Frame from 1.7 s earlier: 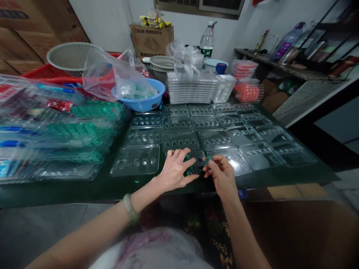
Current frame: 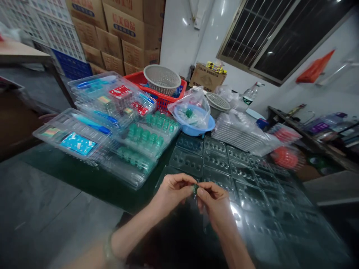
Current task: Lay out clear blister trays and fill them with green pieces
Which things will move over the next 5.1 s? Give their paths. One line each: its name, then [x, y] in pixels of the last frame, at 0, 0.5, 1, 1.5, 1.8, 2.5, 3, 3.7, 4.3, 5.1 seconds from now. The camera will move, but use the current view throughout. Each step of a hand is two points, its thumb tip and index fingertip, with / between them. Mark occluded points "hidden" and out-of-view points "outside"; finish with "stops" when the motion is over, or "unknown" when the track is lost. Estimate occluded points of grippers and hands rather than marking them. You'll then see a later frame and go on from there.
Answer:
small green piece: [195, 189] [183, 139] stops
small green piece: hidden hidden hidden hidden hidden [205, 184] [192, 186] [184, 187] [189, 150] [185, 143]
left hand: [195, 187]/[197, 185] [171, 191]/[176, 188] [171, 192]/[177, 191] [194, 203]/[199, 200] [209, 200]/[212, 199] [211, 188]/[209, 187] [194, 190]/[191, 185] [185, 180]/[183, 185] [181, 165]/[179, 162] [183, 177]/[181, 176]
right hand: [199, 189]/[197, 187] [182, 140]/[182, 139] [178, 140]/[181, 141] [219, 171]/[216, 170] [215, 193]/[219, 195] [208, 181]/[209, 188] [197, 185]/[197, 189] [186, 184]/[187, 189] [188, 150]/[188, 150] [185, 143]/[187, 140]

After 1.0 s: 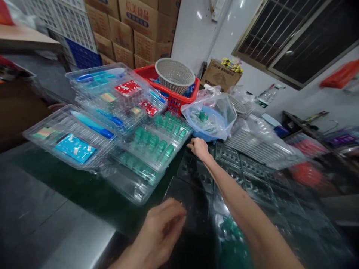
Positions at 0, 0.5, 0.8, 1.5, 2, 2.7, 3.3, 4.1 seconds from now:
small green piece: hidden hidden hidden [222, 209] [207, 211] [198, 211] [201, 159] [196, 148]
left hand: [183, 219]/[191, 219] [211, 236]/[217, 234] [229, 233]/[232, 231] [234, 220]/[229, 216] [212, 221]/[208, 212] [203, 208]/[198, 213] [195, 182]/[191, 177] [197, 199]/[194, 195]
right hand: [188, 145]/[191, 146] [239, 191]/[235, 189] [230, 215]/[234, 218] [229, 207]/[227, 215] [215, 213]/[214, 216] [202, 211]/[202, 216] [201, 161]/[201, 159] [196, 150]/[199, 146]

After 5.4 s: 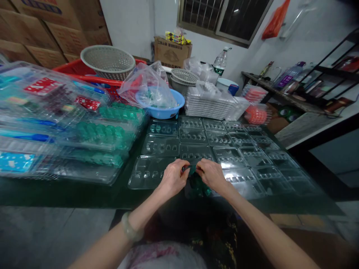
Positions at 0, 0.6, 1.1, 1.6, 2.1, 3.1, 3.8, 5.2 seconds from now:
small green piece: [193, 170] [184, 164] [163, 153] [163, 129] stops
small green piece: hidden hidden hidden hidden hidden [167, 157] [162, 161] [168, 129]
left hand: [187, 169]/[191, 166] [182, 161]/[181, 165] [162, 148]/[162, 149] [145, 157]/[146, 157] [163, 163]/[163, 160] [167, 158]/[167, 157] [159, 155]/[160, 162] [153, 160]/[154, 162]
right hand: [198, 169]/[198, 171] [186, 160]/[190, 166] [166, 157]/[165, 155] [163, 128]/[164, 128] [171, 127]/[171, 125] [170, 160]/[168, 156] [165, 163]/[160, 161] [168, 130]/[167, 130]

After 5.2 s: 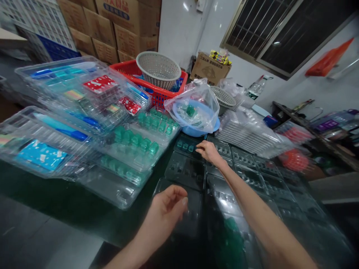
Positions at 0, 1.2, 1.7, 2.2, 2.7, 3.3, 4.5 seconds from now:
small green piece: hidden hidden hidden hidden [229, 221] [226, 222] [212, 244]
left hand: [189, 198]/[187, 198] [187, 198]/[185, 197] [183, 203]/[183, 200] [203, 217]/[203, 209] [223, 235]/[224, 230] [230, 228]/[224, 221] [217, 252]/[203, 253]
right hand: [197, 150]/[195, 149] [196, 152]/[196, 151] [199, 153]/[196, 153] [221, 159]/[214, 153] [232, 220]/[234, 220] [228, 230]/[224, 217] [209, 244]/[212, 251]

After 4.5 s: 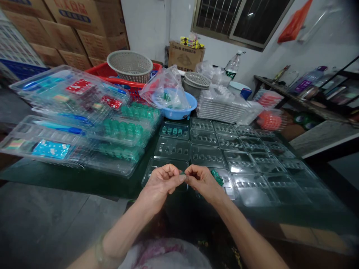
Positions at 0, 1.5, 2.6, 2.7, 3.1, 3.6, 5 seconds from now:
small green piece: [185, 176] [181, 130] [183, 130] [182, 130] [181, 131] [183, 131] [190, 134]
left hand: [186, 176]/[179, 180] [165, 161]/[166, 164] [166, 157]/[168, 160] [167, 154]/[169, 157] [176, 140]/[175, 138] [173, 150]/[173, 149] [200, 170]/[198, 168]
right hand: [185, 178]/[188, 181] [185, 133]/[184, 131] [187, 131]/[184, 132] [186, 131]/[184, 132] [185, 133]/[183, 135] [184, 132]/[182, 130] [215, 166]/[217, 171]

